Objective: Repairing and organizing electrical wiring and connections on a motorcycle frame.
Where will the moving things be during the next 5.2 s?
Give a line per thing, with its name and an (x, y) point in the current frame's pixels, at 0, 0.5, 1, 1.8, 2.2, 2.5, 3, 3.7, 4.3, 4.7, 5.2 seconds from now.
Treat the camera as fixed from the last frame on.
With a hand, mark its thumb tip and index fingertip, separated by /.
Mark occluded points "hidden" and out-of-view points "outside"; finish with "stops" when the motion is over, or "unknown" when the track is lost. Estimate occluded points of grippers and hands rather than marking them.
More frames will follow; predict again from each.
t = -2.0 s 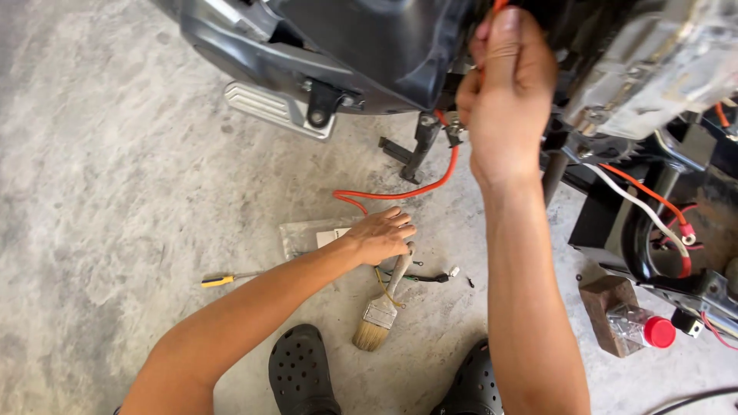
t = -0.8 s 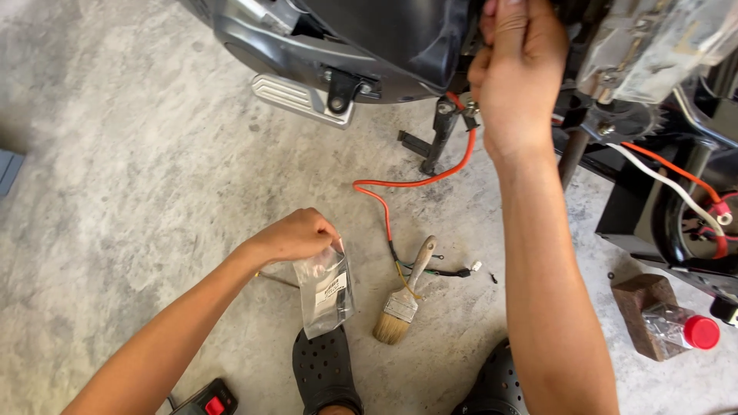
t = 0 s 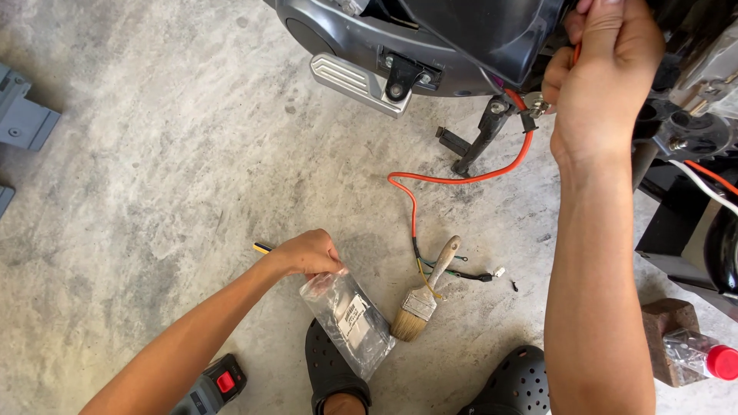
clear plastic bag of zip ties: (348, 324) (364, 336) (354, 339) (393, 370) (393, 370) hidden hidden hidden hidden hidden hidden
black zip tie: hidden hidden hidden (427, 160) (536, 114) (537, 15) outside hidden hidden hidden hidden
long orange cable: (527, 144) (519, 143) (523, 143) outside (588, 10) outside outside outside outside outside (590, 4)
left hand: (340, 271)/(336, 274) (346, 296)/(347, 286) (332, 284)/(331, 280) (301, 219)/(303, 191) (403, 171)/(420, 138) (475, 75)/(476, 44) (574, 10)/outside outside outside (639, 7)/outside outside
right hand: outside/(581, 29) (599, 3)/(575, 41) (610, 3)/(579, 36) outside/(584, 24) (603, 6)/(573, 20) (604, 16)/(569, 13) (601, 18)/(579, 4) (593, 23)/outside (553, 66)/(554, 50) (552, 56)/(555, 41) (587, 41)/outside

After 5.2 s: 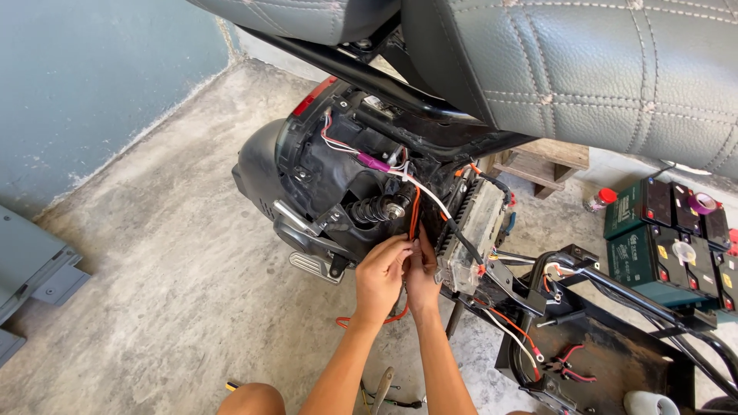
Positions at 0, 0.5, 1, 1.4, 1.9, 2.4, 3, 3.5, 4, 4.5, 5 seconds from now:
left hand: (408, 251)/(407, 242) (404, 251)/(403, 240) (400, 249)/(402, 240) (400, 249)/(401, 238) (400, 249)/(401, 238) (396, 251)/(399, 239) (395, 248)/(392, 243) (398, 249)/(394, 243) (403, 246)/(401, 246) (398, 241)/(397, 243) (384, 248)/(382, 248)
right hand: (413, 246)/(418, 225) (416, 243)/(416, 227) (413, 239)/(406, 231) (415, 238)/(408, 232) (414, 235)/(408, 242) stops

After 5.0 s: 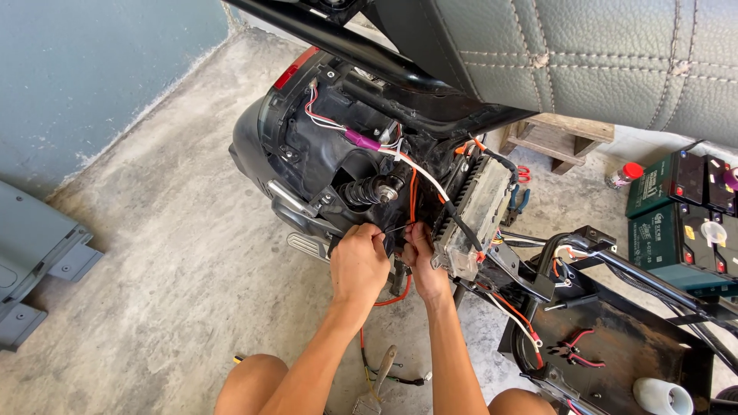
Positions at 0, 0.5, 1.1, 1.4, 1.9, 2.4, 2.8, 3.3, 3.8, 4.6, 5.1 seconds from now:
long orange cable: (413, 216) (417, 215) (416, 215) (415, 215) (413, 215) (413, 213) (414, 213) (412, 211) (414, 214) (413, 200) (412, 205)
left hand: (381, 237)/(380, 236) (398, 252)/(397, 250) (404, 246)/(402, 244) (398, 240)/(405, 243) (404, 245)/(405, 246) (391, 247)/(396, 245) (404, 227)/(403, 227) (402, 242)/(398, 235) (389, 253)/(385, 248) (406, 232)/(403, 225) (408, 233)/(402, 230)

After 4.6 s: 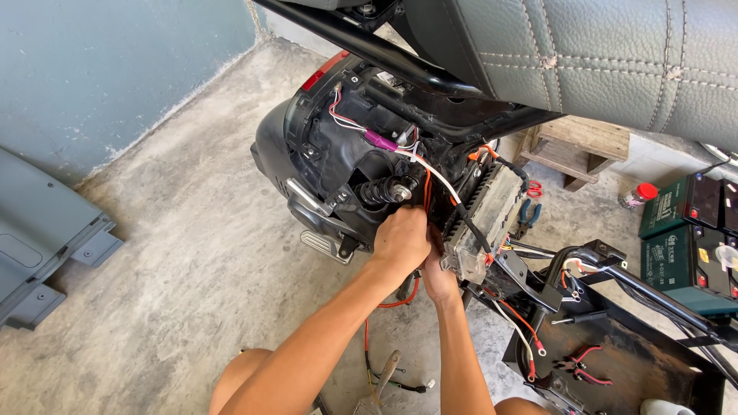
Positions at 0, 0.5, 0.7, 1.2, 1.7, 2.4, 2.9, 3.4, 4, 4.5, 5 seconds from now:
long orange cable: (427, 206) (426, 210) (426, 213) (425, 212) (427, 212) (427, 217) (420, 241) (422, 238) (395, 287) (421, 226) (421, 226)
red wire with ring terminal: (522, 322) (522, 322) (522, 322) (522, 322) (522, 322) (522, 322) (522, 322) (522, 322) (522, 322) (522, 322) (485, 301)
white wire with red tip: (519, 331) (519, 331) (519, 331) (519, 331) (519, 331) (519, 331) (519, 331) (519, 331) (519, 331) (519, 331) (486, 311)
left hand: (419, 235)/(417, 228) (421, 236)/(415, 233) (420, 235)/(416, 233) (417, 231)/(419, 225) (417, 232)/(416, 228) (412, 245)/(412, 242) (372, 275)/(358, 271) (358, 304)/(347, 301) (349, 309)/(342, 303) (434, 293)/(441, 290) (478, 305)/(480, 303)
right hand: (425, 235)/(417, 236) (425, 237)/(418, 236) (427, 234)/(417, 235) (427, 234)/(416, 230) (428, 233)/(418, 223) (425, 231)/(419, 232) (412, 268)/(437, 253) (422, 240)/(429, 249) (372, 323)/(388, 306) (458, 389)/(468, 373) (502, 308)/(502, 303)

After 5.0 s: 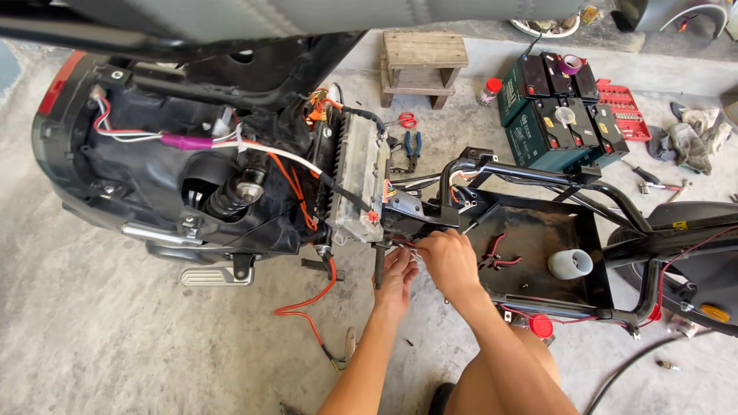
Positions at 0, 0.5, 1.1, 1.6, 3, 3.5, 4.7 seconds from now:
long orange cable: (309, 221) (309, 221) (309, 221) (309, 221) (313, 204) (320, 200) (336, 221)
red wire with ring terminal: (408, 246) (421, 261) (425, 238) (423, 229) (436, 237) (444, 236) (444, 244)
white wire with red tip: (413, 255) (414, 228) (422, 235) (421, 233) (436, 239) (439, 233) (441, 241)
left hand: (405, 251)/(406, 249) (404, 251)/(408, 248) (421, 244)/(426, 242) (407, 273)/(413, 269) (308, 212)/(317, 208) (316, 220)/(320, 212) (325, 246)/(328, 219)
right hand: (421, 249)/(420, 244) (453, 237)/(449, 229) (444, 240)/(446, 230) (442, 235)/(441, 231) (441, 246)/(443, 233) (431, 245)/(437, 232) (434, 254)/(437, 242)

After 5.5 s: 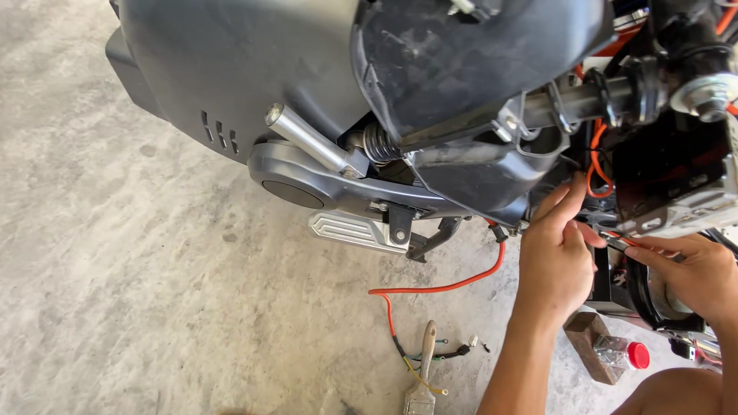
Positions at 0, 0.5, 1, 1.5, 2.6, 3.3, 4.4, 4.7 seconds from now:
long orange cable: (597, 184) (597, 184) (597, 184) (597, 184) (604, 184) (584, 163) (586, 159) (573, 168)
red wire with ring terminal: (625, 241) (634, 245) (624, 237) (632, 238) (637, 232) (667, 233) (668, 229) (669, 227)
white wire with red tip: (615, 242) (624, 246) (614, 239) (616, 237) (625, 233) (658, 235) (658, 228) (659, 228)
left hand: (571, 224)/(590, 176) (573, 224)/(566, 191) (559, 212)/(554, 172) (566, 211)/(574, 171) (617, 184)/(613, 163) (610, 181)/(609, 178) (607, 169)/(601, 173) (596, 174)/(598, 175)
right hand: (634, 253)/(641, 242) (637, 255)/(637, 246) (636, 251)/(642, 240) (635, 249)/(642, 235) (641, 242)/(642, 233) (676, 243)/(675, 233) (681, 233)/(685, 237) (687, 231)/(691, 235)

